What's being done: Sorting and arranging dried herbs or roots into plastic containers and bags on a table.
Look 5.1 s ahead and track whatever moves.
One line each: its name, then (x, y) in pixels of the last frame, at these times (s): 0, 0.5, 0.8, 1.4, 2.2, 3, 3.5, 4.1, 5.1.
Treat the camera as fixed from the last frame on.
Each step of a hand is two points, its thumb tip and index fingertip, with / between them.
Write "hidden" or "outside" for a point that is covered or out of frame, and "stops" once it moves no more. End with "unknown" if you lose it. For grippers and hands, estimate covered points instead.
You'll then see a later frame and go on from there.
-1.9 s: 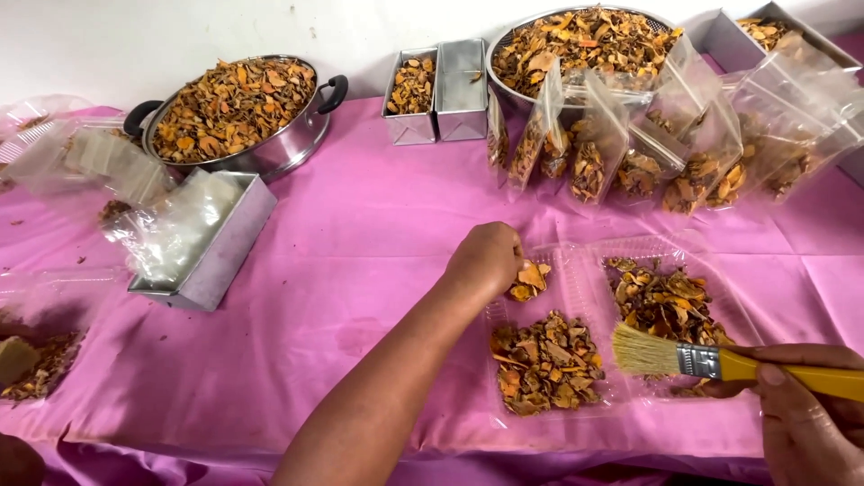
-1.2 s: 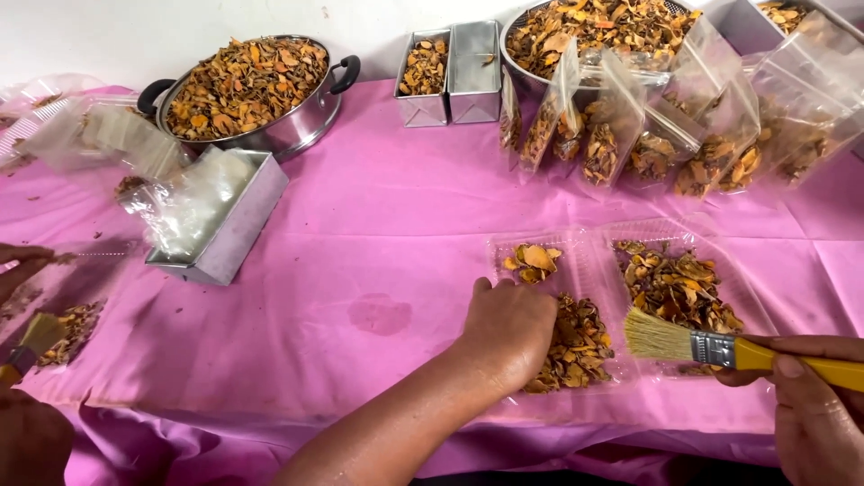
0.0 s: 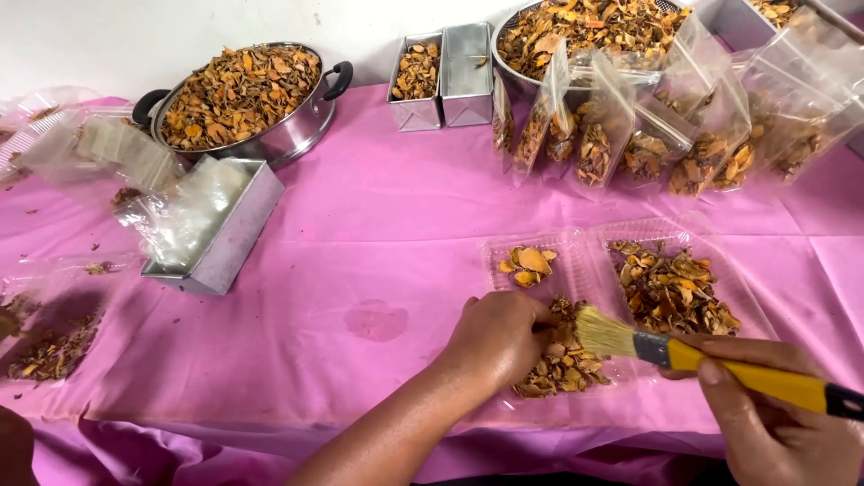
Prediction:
yellow-handled paintbrush: (686, 355) (664, 352) (706, 345) (723, 352) (734, 352) (703, 351) (724, 349) (685, 342) (671, 375)
tan dried root slice: (556, 319) (559, 298) (535, 256) hidden hidden hidden hidden hidden hidden
left hand: (558, 332)/(565, 340) (553, 302)/(555, 296) (541, 255)/(537, 257) (536, 312)/(543, 336) (527, 324)/(566, 330) (555, 262)/(561, 257) (543, 315)/(539, 335) (509, 329)/(527, 336) (565, 333)/(569, 341)
right hand: (697, 366)/(693, 347) (695, 348)/(683, 332) (740, 346)/(725, 326) (758, 354)/(754, 336) (770, 355)/(757, 335) (728, 358)/(726, 343) (747, 358)/(747, 342) (700, 354)/(706, 338) (696, 385)/(689, 359)

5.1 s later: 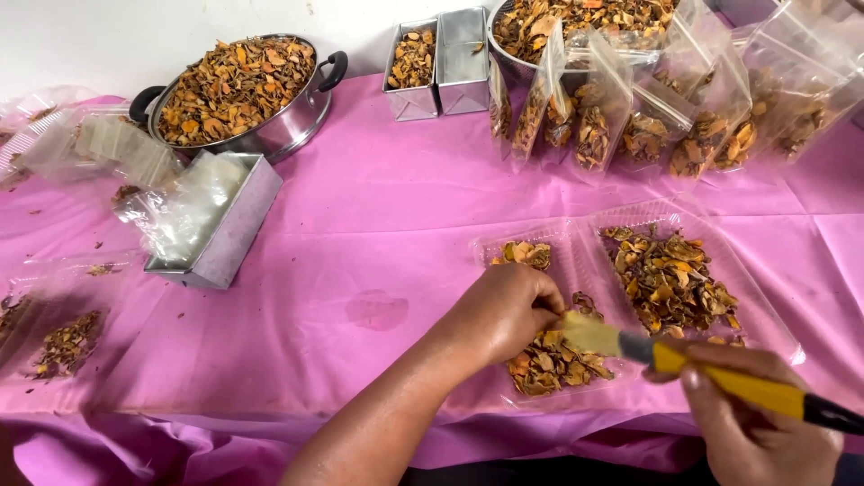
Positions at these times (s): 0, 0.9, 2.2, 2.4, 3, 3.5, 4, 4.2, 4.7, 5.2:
yellow-handled paintbrush: (670, 358) (743, 334) (701, 348) (707, 347) (699, 349) (716, 350) (703, 336) (731, 332) (732, 341) (738, 359)
oval orange root slice: (558, 321) (556, 251) (556, 253) (556, 253) (556, 253) (556, 253) (556, 253) (556, 253) hidden hidden
left hand: (563, 318)/(567, 326) (520, 251)/(537, 252) (534, 338)/(540, 356) (541, 342)/(538, 353) (566, 331)/(572, 319) (556, 306)/(561, 292) (557, 296)/(565, 285) (533, 249)/(538, 255) (537, 318)/(541, 344) (557, 327)/(567, 334)
right hand: (694, 367)/(688, 342) (780, 339)/(759, 321) (731, 348)/(726, 331) (739, 349)/(735, 329) (733, 364)/(719, 335) (750, 361)/(734, 335) (724, 357)/(725, 336) (760, 350)/(762, 327) (768, 363)/(766, 339) (768, 380)/(768, 357)

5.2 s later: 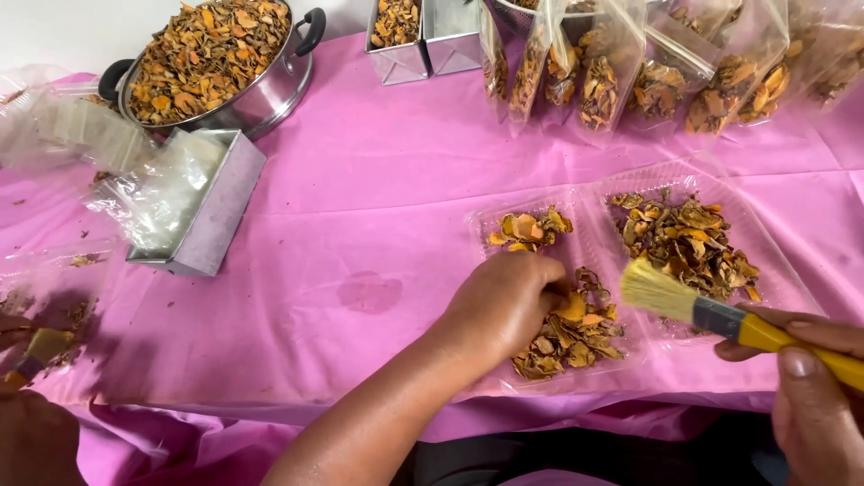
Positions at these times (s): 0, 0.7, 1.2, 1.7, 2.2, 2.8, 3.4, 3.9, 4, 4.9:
yellow-handled paintbrush: (756, 331) (719, 319) (772, 317) (774, 325) (755, 327) (703, 334) (669, 324) (709, 313) (747, 302) (618, 307)
round yellow root slice: (572, 306) (552, 231) (543, 217) (539, 217) (539, 217) (539, 217) (539, 217) (539, 217) hidden hidden
narrow brown root slice: hidden hidden hidden hidden hidden (565, 291) (558, 270) (550, 238) (546, 215) hidden
left hand: (556, 301)/(567, 308) (544, 228)/(546, 238) (531, 244)/(524, 232) (545, 319)/(562, 338) (582, 316)/(587, 312) (570, 307)/(575, 298) (566, 293)/(575, 282) (546, 249)/(552, 242) (549, 219)/(552, 219) (528, 371)/(533, 348)
right hand: (789, 354)/(790, 328) (756, 323)/(738, 302) (819, 324)/(800, 300) (819, 333)/(801, 307) (793, 339)/(782, 313) (732, 339)/(723, 317) (696, 333)/(698, 316) (726, 322)/(725, 300) (765, 302)/(764, 280) (639, 348)/(606, 309)

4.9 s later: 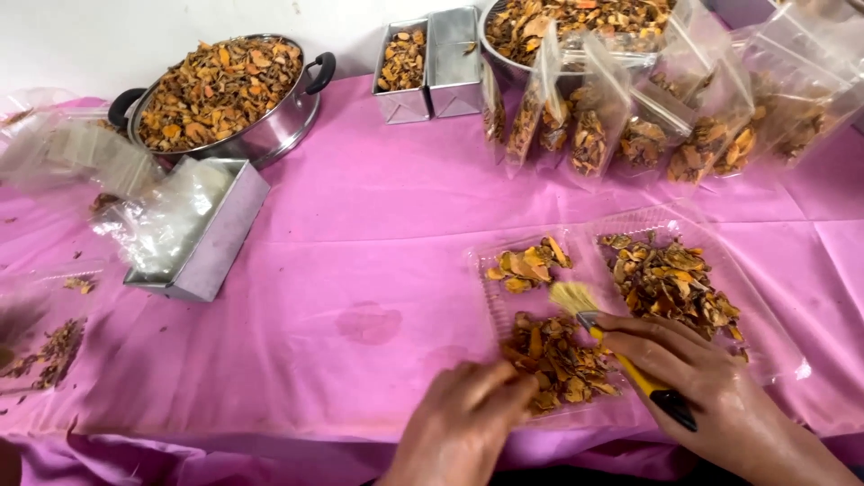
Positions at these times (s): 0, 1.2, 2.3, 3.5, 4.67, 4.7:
yellow-handled paintbrush: (612, 343) (663, 348) (681, 347) (681, 317) (735, 316) (733, 316)
left hand: (527, 403)/(532, 380) (518, 408)/(536, 384) (540, 329)/(559, 310) (540, 294)/(540, 275) (516, 242)/(523, 239) (517, 244)/(524, 239)
right hand: (631, 383)/(600, 344) (692, 375)/(675, 344) (705, 378)/(693, 343) (699, 339)/(694, 320) (769, 318)/(759, 308) (767, 318)/(757, 307)

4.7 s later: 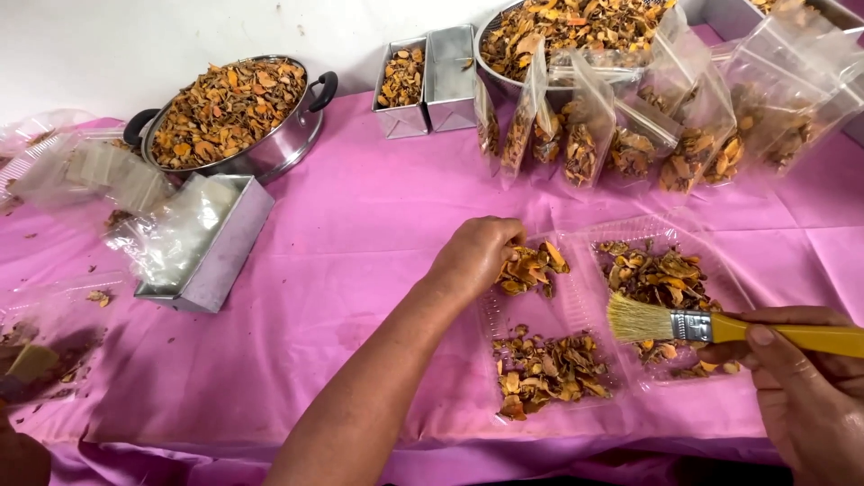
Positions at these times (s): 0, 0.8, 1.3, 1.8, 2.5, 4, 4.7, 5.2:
yellow-handled paintbrush: (725, 328) (728, 339) (732, 349) (683, 382) (682, 354) (683, 341) (724, 338) (728, 345)
left hand: (513, 257)/(520, 252) (564, 363)/(565, 357) (549, 361)/(555, 362) (550, 352)/(556, 338) (539, 341)/(551, 321) (545, 378)/(549, 373) (513, 282)/(516, 285) (531, 311)/(534, 297)
right hand: (758, 331)/(748, 320) (761, 341)/(752, 361) (767, 356)/(757, 337) (703, 400)/(699, 377) (709, 359)/(698, 343) (710, 342)/(700, 329) (758, 337)/(755, 328) (762, 343)/(763, 333)

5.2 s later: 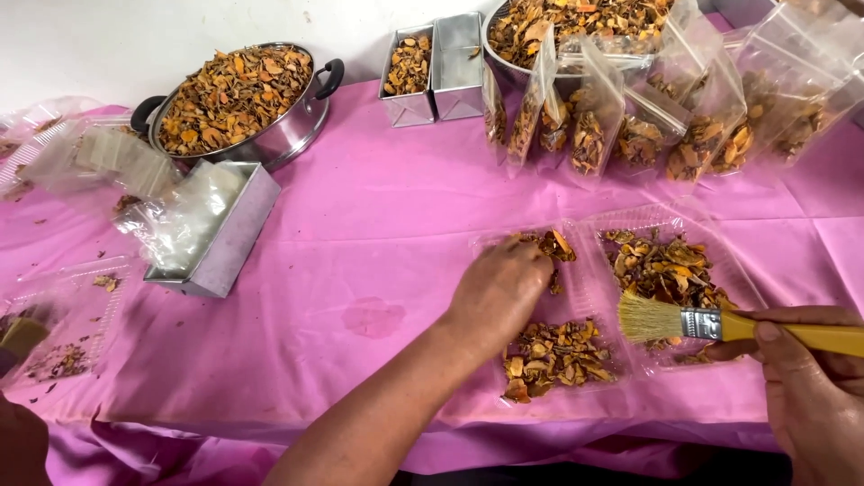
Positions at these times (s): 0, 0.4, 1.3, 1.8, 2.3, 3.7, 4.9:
yellow-handled paintbrush: (734, 327) (744, 330) (733, 327) (733, 324) (648, 331) (698, 328) (666, 350)
left hand: (536, 293)/(540, 280) (540, 310)/(548, 306) (534, 331)/(548, 323) (554, 319)/(572, 311) (549, 305)/(556, 266) (502, 357)/(521, 368) (559, 325)/(562, 308)
right hand: (768, 325)/(770, 315) (780, 331)/(776, 318) (770, 327)/(763, 316) (765, 327)/(762, 313) (673, 346)/(672, 320) (721, 331)/(722, 316) (682, 357)/(680, 339)

